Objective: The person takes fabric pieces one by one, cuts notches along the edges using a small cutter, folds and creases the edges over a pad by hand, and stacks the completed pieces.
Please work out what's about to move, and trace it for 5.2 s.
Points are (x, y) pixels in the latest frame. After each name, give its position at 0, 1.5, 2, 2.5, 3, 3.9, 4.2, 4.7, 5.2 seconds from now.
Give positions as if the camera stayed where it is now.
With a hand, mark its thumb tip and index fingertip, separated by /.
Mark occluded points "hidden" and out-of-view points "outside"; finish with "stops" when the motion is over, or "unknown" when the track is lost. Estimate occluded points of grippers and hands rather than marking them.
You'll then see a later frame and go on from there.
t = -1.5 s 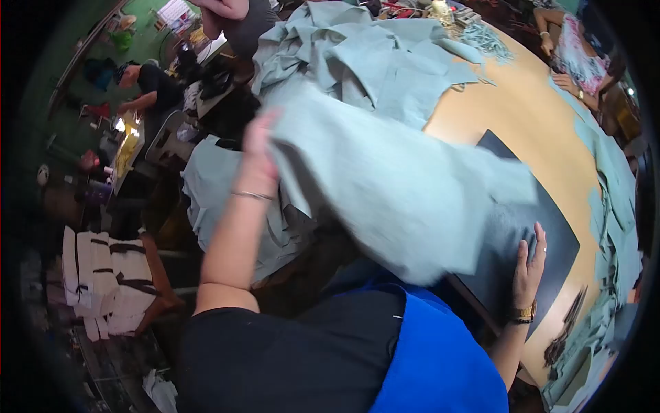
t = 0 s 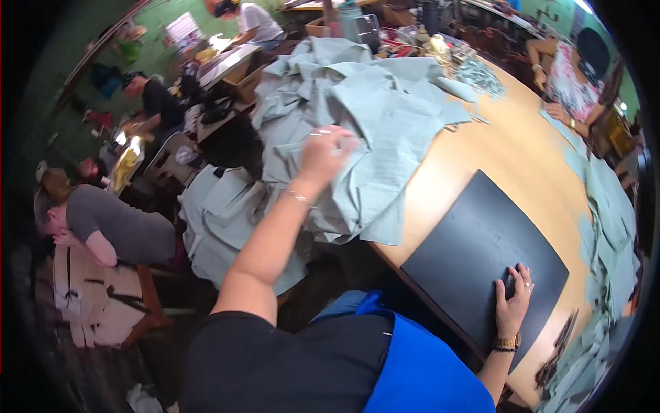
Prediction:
pale green fabric piece: (397, 145) (397, 145) (469, 234) (507, 262) (517, 278) (542, 263) (546, 265) (552, 249) (531, 240)
small black cutter: (564, 330) (564, 330) (564, 330) (564, 330) (564, 330) (564, 330) (564, 330) (566, 328) (567, 316)
left hand: (354, 144)/(347, 137) (478, 316)/(497, 303) (455, 209)/(453, 179) (422, 160)/(412, 134) (424, 304)/(448, 298) (489, 210)/(500, 182) (518, 276)/(533, 261) (530, 257)/(542, 235) (451, 241)/(433, 217)
right hand: (501, 284)/(511, 270) (491, 286)/(513, 268) (508, 257)/(505, 260) (563, 266)/(563, 260) (566, 295)/(563, 284) (550, 332)/(557, 332) (541, 334)/(546, 337) (557, 332)/(566, 328) (567, 320)/(568, 314)

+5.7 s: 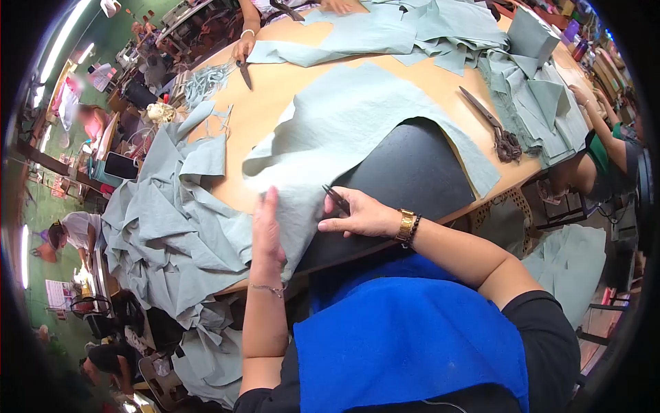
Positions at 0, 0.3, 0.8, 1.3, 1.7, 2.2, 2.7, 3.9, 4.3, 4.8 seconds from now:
pale green fabric piece: (335, 124) (341, 129) (340, 129) (338, 128) (337, 129) (345, 124) (353, 109) (347, 112) (351, 111) (302, 142)
small black cutter: (336, 199) (367, 209) (350, 210) (349, 208) (348, 209) (377, 204) (421, 143) (409, 138) (410, 138) (443, 122)
left hand: (278, 189)/(279, 181) (311, 197)/(318, 190) (307, 207)/(304, 198) (307, 208)/(304, 197) (311, 209)/(306, 194) (289, 212)/(269, 199) (376, 142)/(373, 136) (370, 140)/(367, 139) (367, 145)/(367, 135) (309, 116)/(288, 106)
right hand: (321, 227)/(330, 214) (353, 222)/(361, 232) (340, 197)/(339, 216) (340, 194)/(339, 215) (337, 195)/(339, 217) (363, 185)/(362, 203) (418, 130)/(406, 141) (405, 126)/(397, 136) (405, 125)/(398, 136) (439, 113)/(445, 103)

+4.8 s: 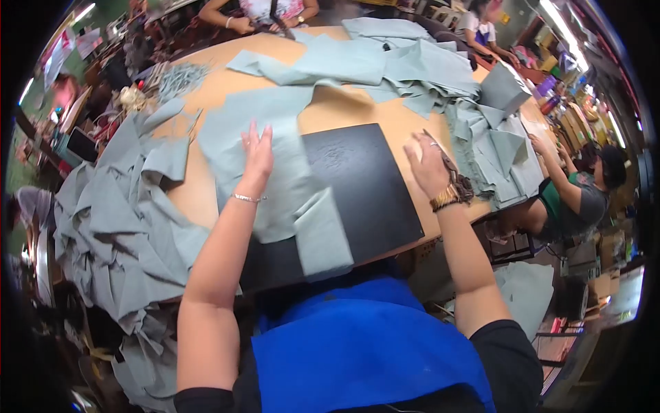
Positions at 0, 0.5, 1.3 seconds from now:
pale green fabric piece: (263, 160) (238, 186) (268, 195)
small black cutter: (404, 161) (432, 151) (432, 151)
left hand: (276, 135)/(258, 122) (281, 237)/(259, 203) (357, 205)/(350, 185)
right hand: (402, 152)/(409, 143) (382, 202)/(383, 186) (369, 187)/(355, 177)

